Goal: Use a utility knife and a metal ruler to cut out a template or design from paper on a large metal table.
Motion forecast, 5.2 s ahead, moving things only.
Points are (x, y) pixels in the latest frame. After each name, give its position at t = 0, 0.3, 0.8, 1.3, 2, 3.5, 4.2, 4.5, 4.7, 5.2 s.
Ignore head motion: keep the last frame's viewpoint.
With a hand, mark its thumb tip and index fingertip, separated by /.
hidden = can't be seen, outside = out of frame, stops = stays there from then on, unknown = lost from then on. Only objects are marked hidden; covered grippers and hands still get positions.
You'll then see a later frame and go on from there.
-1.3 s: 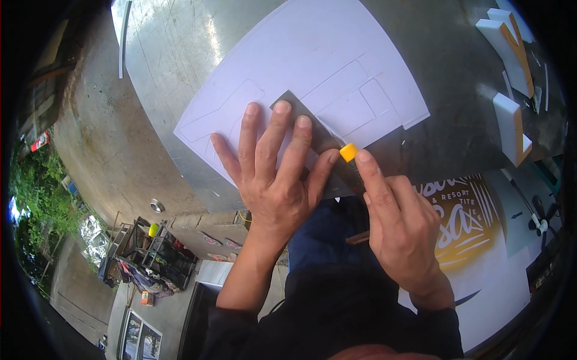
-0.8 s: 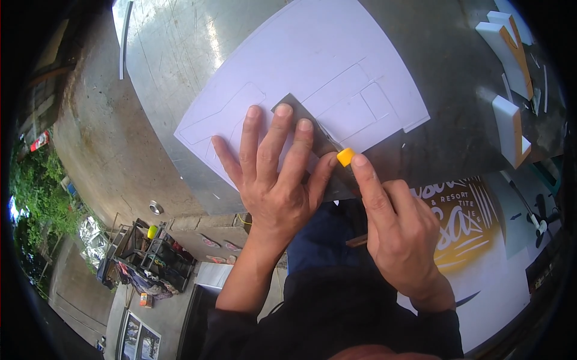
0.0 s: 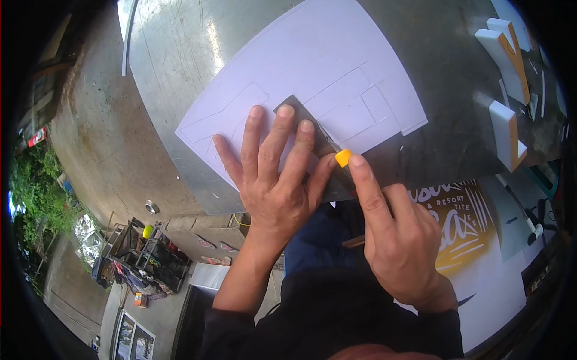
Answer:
utility knife with yellow collar: (344, 159) (341, 157) (342, 157) (350, 166) (360, 177) (344, 158) (345, 162) (352, 169) (355, 172) (358, 174)
right hand: (381, 207)/(353, 159) (382, 212)/(353, 158) (388, 218)/(353, 158) (389, 220)/(362, 165) (395, 228)/(373, 177) (382, 205)/(354, 160) (379, 216)/(354, 163) (392, 224)/(363, 167) (393, 227)/(366, 172) (393, 224)/(372, 176)

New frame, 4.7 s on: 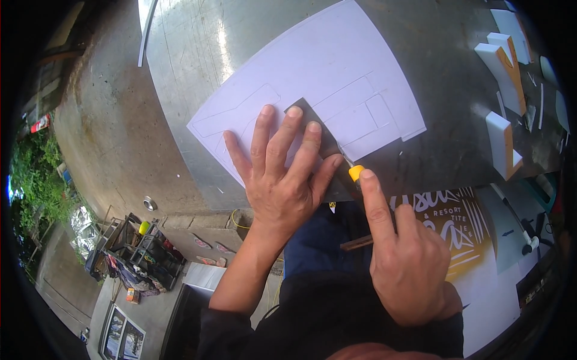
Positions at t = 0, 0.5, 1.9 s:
utility knife with yellow collar: (357, 175) (360, 177) (347, 159)
right hand: (391, 229)/(367, 174) (391, 226)/(373, 178) (383, 207)/(359, 160)

